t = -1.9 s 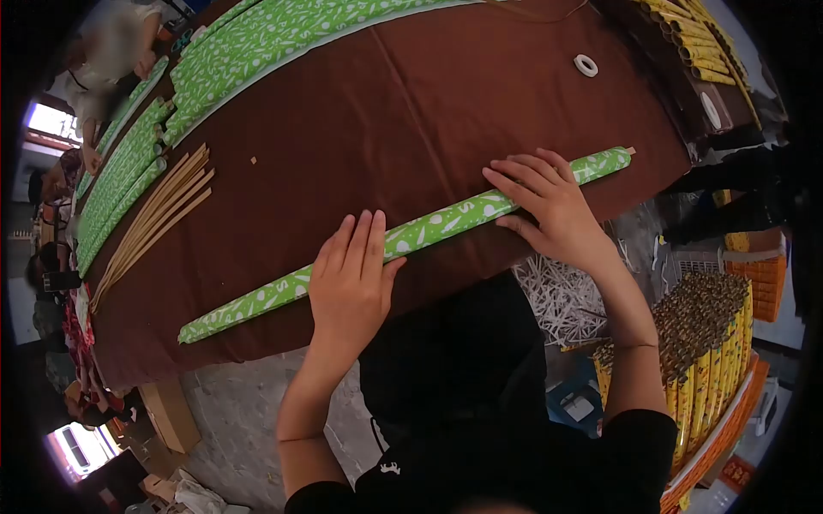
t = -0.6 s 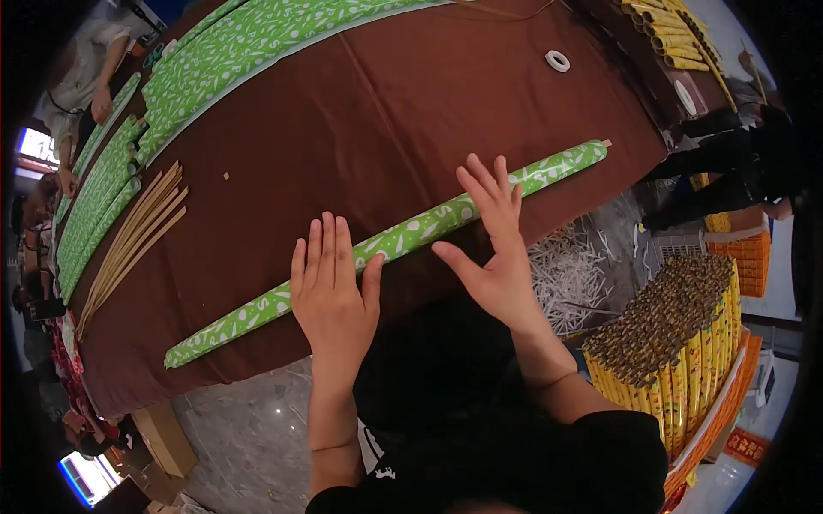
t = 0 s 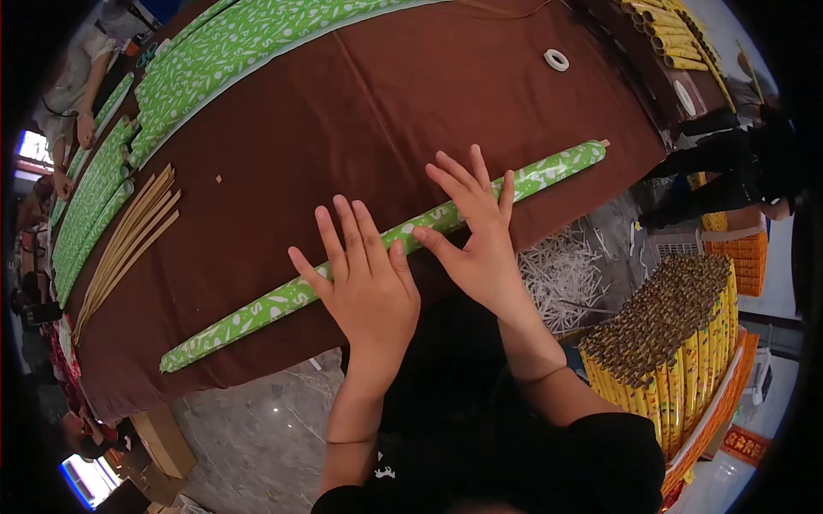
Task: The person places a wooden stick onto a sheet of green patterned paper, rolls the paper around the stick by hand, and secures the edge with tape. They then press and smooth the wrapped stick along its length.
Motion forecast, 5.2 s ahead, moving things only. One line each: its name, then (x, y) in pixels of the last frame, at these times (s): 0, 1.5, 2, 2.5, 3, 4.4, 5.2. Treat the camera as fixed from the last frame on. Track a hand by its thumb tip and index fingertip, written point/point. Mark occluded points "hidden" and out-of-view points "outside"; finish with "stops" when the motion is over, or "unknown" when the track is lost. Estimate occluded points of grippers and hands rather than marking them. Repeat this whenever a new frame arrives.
green patterned paper roll with wooden stick inside: (385, 247) (412, 235) (409, 234) (408, 234) (413, 232) (425, 226) (432, 226)
left hand: (394, 243)/(357, 207) (394, 240)/(355, 205) (412, 229)/(374, 191) (412, 226)/(373, 189) (414, 226)/(374, 189) (408, 226)/(372, 186) (400, 232)/(366, 194)
right hand: (422, 229)/(433, 170) (459, 229)/(463, 168) (450, 228)/(464, 156) (473, 212)/(487, 140) (459, 218)/(479, 150) (518, 191)/(564, 135) (618, 162)/(622, 157)

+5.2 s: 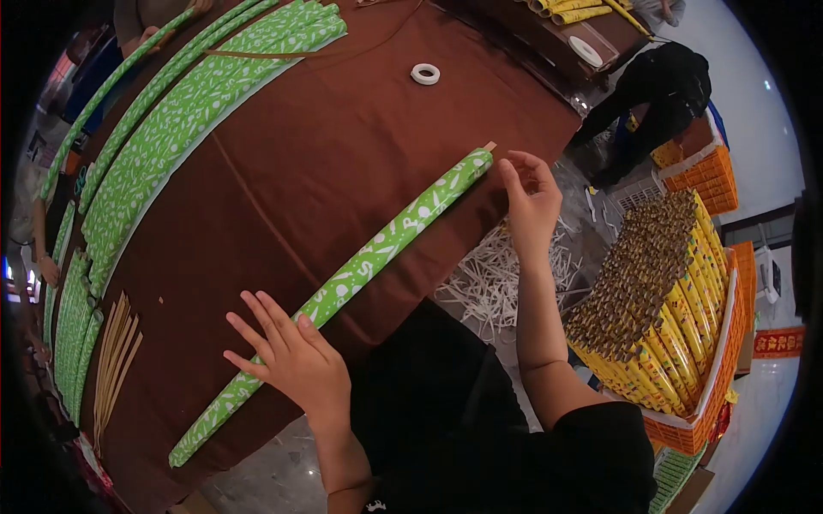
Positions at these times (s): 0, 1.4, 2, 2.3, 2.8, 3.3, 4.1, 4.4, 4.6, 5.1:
green patterned paper roll with wooden stick inside: (324, 303) (334, 290) (335, 289) (334, 289) (326, 295) stops
left hand: (297, 318)/(259, 294) (391, 257)/(383, 212) (393, 260)/(389, 215) (390, 262)/(388, 217) (395, 265)/(377, 217) (381, 253)/(370, 218) (374, 254)/(370, 218) (374, 251)/(370, 215) unknown
right hand: (506, 162)/(512, 153) (450, 212)/(407, 192) (450, 209)/(413, 200) (453, 205)/(416, 205) (458, 202)/(412, 207) (429, 245)/(388, 224) unknown

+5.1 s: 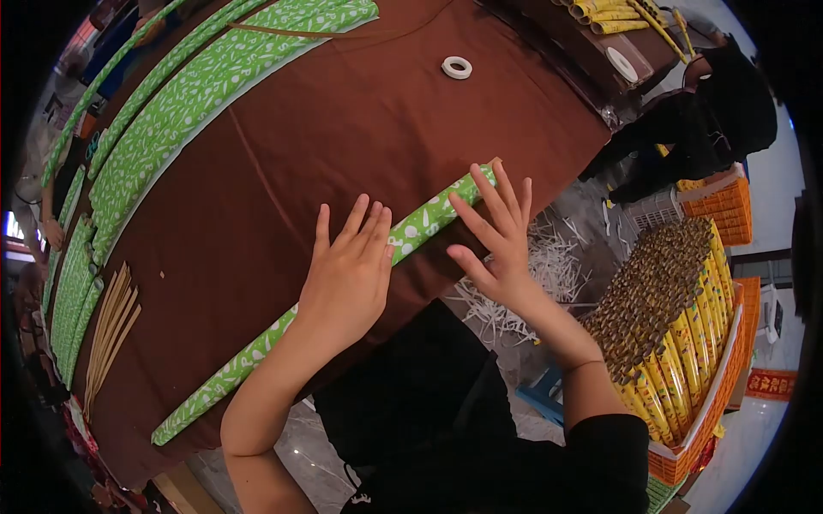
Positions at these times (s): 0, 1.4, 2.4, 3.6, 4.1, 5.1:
green patterned paper roll with wooden stick inside: (325, 292) (337, 292) (342, 284) (343, 289) (343, 285) (335, 288)
right hand: (442, 258)/(443, 205) (437, 213)/(509, 157) (461, 257)/(466, 189) (492, 184)/(515, 147) (466, 192)/(518, 148) (483, 178)/(509, 152)

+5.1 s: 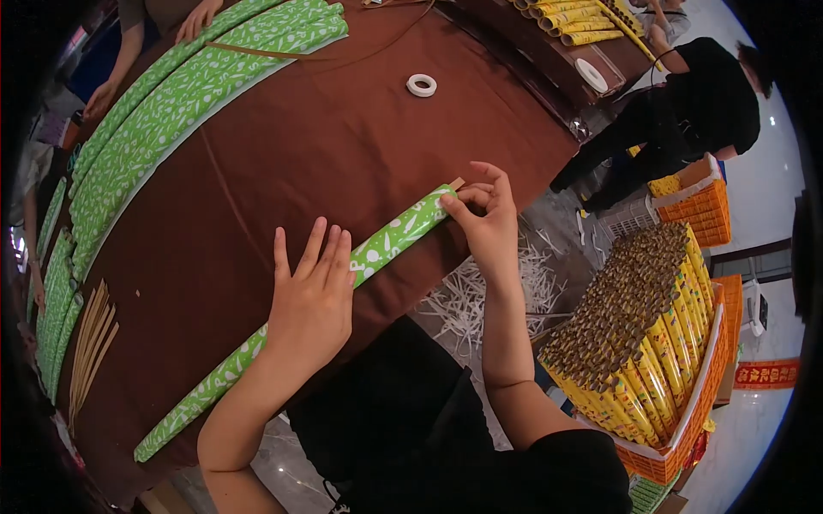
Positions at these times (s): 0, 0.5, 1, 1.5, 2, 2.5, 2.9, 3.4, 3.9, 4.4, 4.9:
green patterned paper roll with wooden stick inside: (300, 308) (283, 327) (262, 346) (253, 354) stops
left hand: (350, 276)/(344, 238) (296, 357)/(263, 312) (261, 399)/(220, 367) (241, 410)/(201, 380) (253, 398)/(227, 369) (254, 397)/(229, 370) (255, 399)/(232, 375) (258, 397)/(234, 373) (274, 385)/(235, 359) (287, 402)/(263, 380) (256, 404)/(223, 377)
right hand: (443, 197)/(470, 170) (445, 192)/(472, 167) (446, 189)/(471, 161) (447, 185)/(474, 166) (446, 186)/(474, 163) (447, 185)/(476, 163) (447, 186)/(478, 163) (449, 185)/(479, 163) (447, 186)/(480, 165) (449, 184)/(481, 161) (471, 186)/(490, 165)

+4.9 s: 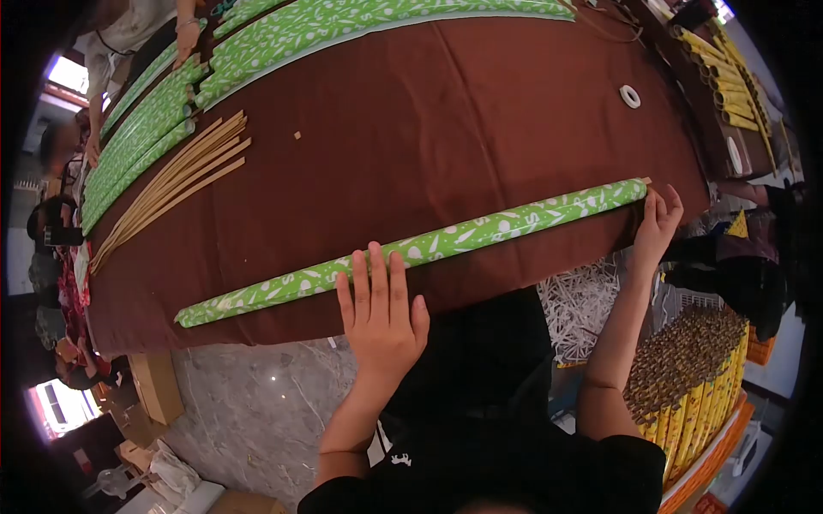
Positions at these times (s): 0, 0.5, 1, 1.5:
right hand: (654, 194)/(665, 185) (435, 286)/(433, 233) (489, 268)/(480, 237) (445, 271)/(426, 248)

